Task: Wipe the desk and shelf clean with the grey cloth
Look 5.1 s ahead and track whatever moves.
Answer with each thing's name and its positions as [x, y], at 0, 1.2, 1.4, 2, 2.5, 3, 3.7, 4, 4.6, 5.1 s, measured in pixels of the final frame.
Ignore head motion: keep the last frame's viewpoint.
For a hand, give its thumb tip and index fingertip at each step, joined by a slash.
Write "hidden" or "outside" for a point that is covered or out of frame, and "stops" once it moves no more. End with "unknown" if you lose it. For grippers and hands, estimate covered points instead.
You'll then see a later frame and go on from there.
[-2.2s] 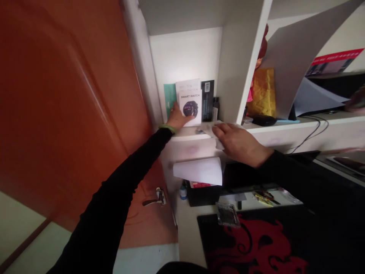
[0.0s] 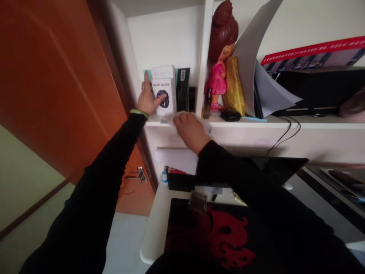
grey cloth with blue trim: [171, 119] [266, 157] [259, 158] [261, 150] [266, 136] [254, 113] [284, 121] [300, 125] [289, 125] [229, 129]
perfume bottle with dark cap: [208, 104] [206, 88] [206, 85] [208, 86] [191, 79] [184, 99] [198, 101] stops
left hand: [167, 96]/[149, 69] [215, 116]/[221, 92] [214, 110]/[215, 82] [210, 103]/[211, 85] [187, 88]/[184, 56] [182, 106]/[181, 88] [224, 120]/[221, 107] [224, 123]/[217, 113] [215, 120]/[220, 115] [215, 122]/[219, 114]
right hand: [180, 124]/[177, 123] [266, 150]/[253, 140] [262, 152]/[246, 142] [260, 143]/[246, 135] [268, 132]/[256, 121] [259, 111]/[248, 96] unknown

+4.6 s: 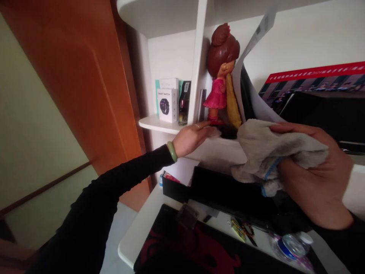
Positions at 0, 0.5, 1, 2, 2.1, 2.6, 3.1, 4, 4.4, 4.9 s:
grey cloth with blue trim: [271, 155] [211, 145] [231, 143] [257, 152] [260, 156] [261, 169] [265, 173] [216, 141] [228, 138] [218, 137]
small clear and yellow tool: [212, 132] [198, 127] [182, 121] [180, 118] [180, 119] [176, 124] stops
black computer mouse: [228, 132] [228, 132] [228, 132] [228, 132] [228, 132] [228, 132] [229, 130] [218, 137] [209, 143] [164, 115]
left hand: [206, 134]/[215, 129] [201, 135]/[208, 129] [179, 124]/[182, 118] [178, 123]/[177, 121] [176, 123]/[177, 120] [205, 134]/[208, 124] [234, 134]/[227, 118] unknown
right hand: [281, 159]/[270, 132] [219, 141]/[206, 129] [231, 136]/[225, 129] [249, 146]/[248, 134] [253, 150]/[250, 137] [264, 163]/[253, 150] [271, 169]/[257, 154] [220, 144]/[220, 114] [228, 132]/[221, 117] [220, 138]/[213, 131]

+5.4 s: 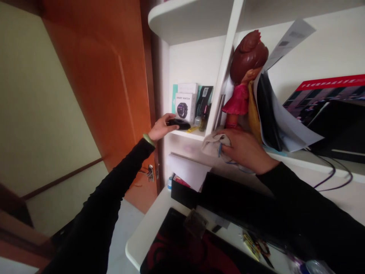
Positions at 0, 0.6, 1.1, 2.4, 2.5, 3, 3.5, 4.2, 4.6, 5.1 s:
grey cloth with blue trim: [216, 145] [220, 145] [240, 159] [274, 160] [274, 160] [272, 157] [222, 147] [222, 140] stops
bundle of papers with yellow envelope and black folder: [271, 110] [271, 110] [271, 110] [291, 96] [290, 96] [292, 96] [300, 89] [285, 76] [281, 79] [276, 77]
left hand: [178, 127]/[177, 117] [179, 121]/[180, 113] [228, 121]/[228, 124] [280, 143]/[286, 105] [282, 140]/[289, 107] [283, 131]/[280, 94] [279, 112]/[285, 97] [281, 105]/[271, 111] [255, 131]/[280, 118] [261, 108]/[256, 116]
right hand: [222, 144]/[215, 136] [231, 149]/[220, 137] [221, 134]/[218, 138] [234, 135]/[223, 128] [233, 137]/[224, 126] [233, 141]/[226, 130] [233, 144]/[226, 139] [233, 145]/[227, 138] [232, 145]/[227, 137] [232, 148]/[229, 138]

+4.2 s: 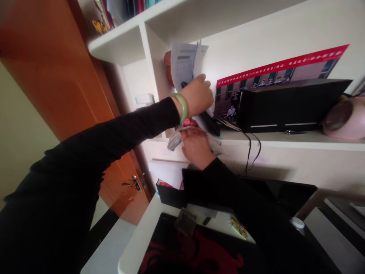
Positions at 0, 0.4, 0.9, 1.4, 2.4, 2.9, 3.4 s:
grey cloth with blue trim: [177, 139] [177, 140] [177, 141] [181, 140] [205, 147] [206, 148] [209, 148]
left hand: [206, 103]/[203, 109] [197, 126]/[212, 112] [198, 108]/[197, 114] [199, 102]/[200, 110] [199, 121]/[204, 118] unknown
right hand: [185, 141]/[183, 137] [184, 141]/[182, 136] [185, 144]/[184, 136] [182, 141]/[186, 133] [200, 118]/[203, 109] [203, 118]/[203, 111] [207, 115]/[207, 106]

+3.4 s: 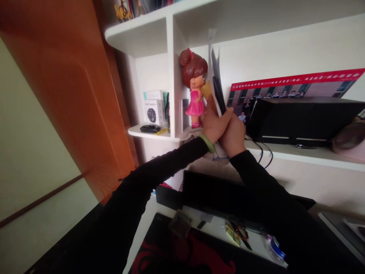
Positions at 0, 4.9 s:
grey cloth with blue trim: [217, 152] [208, 157]
doll in pink dress: [194, 88] outside
right hand: [219, 119]/[220, 109] [261, 261]/[295, 273]

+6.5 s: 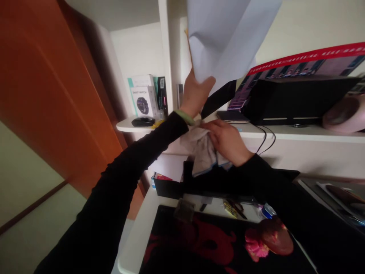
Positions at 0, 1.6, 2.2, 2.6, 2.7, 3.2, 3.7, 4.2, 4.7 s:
grey cloth with blue trim: [202, 150] [192, 136] stops
bundle of papers with yellow envelope and black folder: [222, 46] [119, 78] [30, 90] [64, 71] [77, 75] [129, 67] [146, 82] [146, 79] [135, 84]
left hand: [209, 80]/[208, 68] [128, 115]/[113, 99] [64, 121]/[49, 111] [92, 106]/[82, 96] [99, 105]/[89, 97] [136, 105]/[123, 88] [147, 117]/[133, 91] [144, 116]/[133, 95] [143, 123]/[126, 94]
right hand: [210, 131]/[199, 126] [184, 119]/[187, 123] [187, 122]/[189, 128] [186, 121]/[187, 127] stops

